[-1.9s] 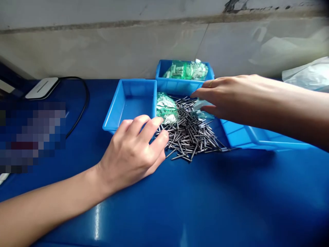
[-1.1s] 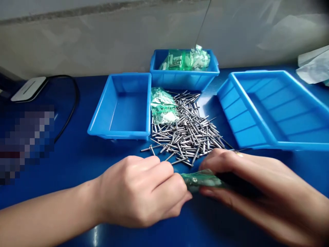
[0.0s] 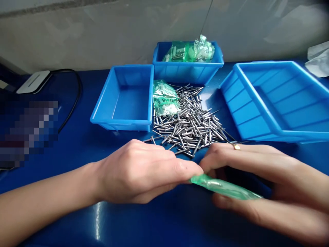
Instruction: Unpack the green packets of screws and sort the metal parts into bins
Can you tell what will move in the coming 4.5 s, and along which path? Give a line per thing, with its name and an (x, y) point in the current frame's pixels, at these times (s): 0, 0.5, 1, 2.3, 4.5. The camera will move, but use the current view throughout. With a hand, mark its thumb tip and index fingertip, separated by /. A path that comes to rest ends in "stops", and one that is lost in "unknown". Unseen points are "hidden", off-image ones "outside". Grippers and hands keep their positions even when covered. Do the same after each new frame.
green plastic screw packet: (225, 187) (221, 180) (215, 174) (213, 175) (207, 170)
left hand: (179, 162)/(199, 179) (197, 187)/(197, 168) (186, 166)/(184, 174) (184, 164)/(181, 171) (183, 171)/(199, 163)
right hand: (192, 211)/(197, 192) (208, 175)/(218, 183) (202, 171)/(205, 178) (191, 191)/(192, 174) (200, 192)/(196, 161)

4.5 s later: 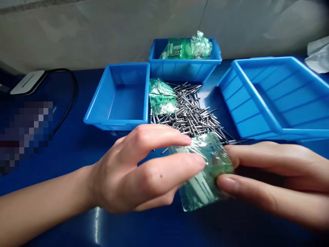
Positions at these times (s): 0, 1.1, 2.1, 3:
green plastic screw packet: (204, 171) (200, 166) (202, 174) (216, 163)
left hand: (179, 172)/(195, 163) (169, 161)/(193, 166) (174, 162)/(200, 172) (177, 157)/(187, 162)
right hand: (197, 194)/(194, 161) (211, 174)/(192, 119) (203, 172)/(175, 155) (201, 167)/(179, 172)

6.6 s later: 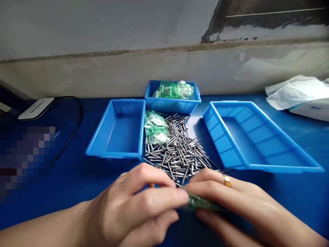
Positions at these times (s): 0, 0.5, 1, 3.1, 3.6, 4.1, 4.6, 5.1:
green plastic screw packet: (200, 202) (193, 198) (188, 88) (178, 95) stops
green plastic screw packet: (155, 125) (155, 125) (155, 125) (155, 125) (155, 125) (155, 125) (158, 129) (171, 200)
empty blue plastic bin: (251, 137) (251, 137) (251, 137) hidden (250, 163) (238, 148) (240, 151) (240, 151)
left hand: (171, 203)/(184, 206) (157, 191)/(183, 203) (139, 151)/(150, 142) (167, 208)/(161, 210) (166, 205)/(160, 211) (168, 208)/(165, 209) (166, 208)/(160, 214) (172, 204)/(156, 215)

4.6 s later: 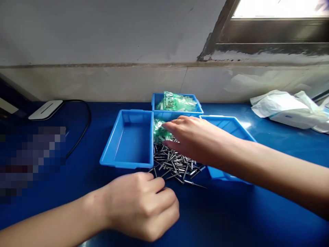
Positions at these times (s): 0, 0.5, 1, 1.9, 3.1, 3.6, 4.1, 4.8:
green plastic screw packet: (162, 130) (183, 177) (189, 186) (187, 192) (188, 189) (188, 188) (188, 188) (186, 192)
left hand: (170, 198)/(164, 205) (177, 190)/(162, 204) (168, 178)/(160, 206) (164, 198)/(152, 219) (174, 201)/(164, 211) (175, 200)/(166, 210) (175, 202)/(164, 211) (181, 203)/(164, 207)
right hand: (166, 137)/(169, 137) (183, 164)/(177, 152) unknown

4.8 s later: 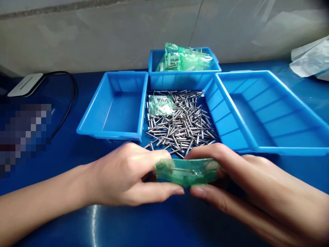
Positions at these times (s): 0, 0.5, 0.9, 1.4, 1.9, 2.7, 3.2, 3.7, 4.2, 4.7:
green plastic screw packet: (187, 172) (188, 170) (185, 171) (185, 179) (184, 180) (183, 185) (181, 182) (184, 182) (181, 178) (182, 192)
left hand: (181, 181)/(161, 185) (172, 173)/(171, 172) (171, 178)/(166, 178) (173, 174)/(172, 174) (173, 177)/(172, 176) (177, 180)/(167, 187) (184, 184)/(168, 188) (175, 182)/(170, 188) (169, 170)/(164, 187) (192, 177)/(154, 193)
right hand: (178, 190)/(173, 166) (180, 190)/(178, 171) (179, 186)/(174, 157) (191, 169)/(175, 161) (174, 190)/(174, 165) (172, 195)/(173, 169) (191, 178)/(188, 194) (187, 176)/(192, 193) (196, 176)/(184, 190) (175, 203)/(191, 190)

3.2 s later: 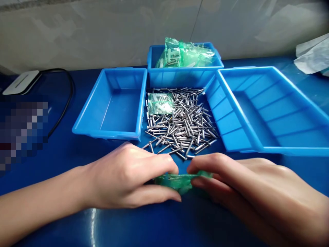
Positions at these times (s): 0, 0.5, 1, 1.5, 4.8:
green plastic screw packet: (181, 183) (184, 183) (181, 178) (182, 192) (203, 161)
left hand: (184, 185)/(167, 188) (175, 182)/(170, 188) (168, 170)/(164, 188) (193, 179)/(153, 194) (207, 185)/(159, 185)
right hand: (191, 179)/(188, 194) (187, 176)/(193, 193) (196, 176)/(185, 190) (175, 203)/(191, 190) unknown

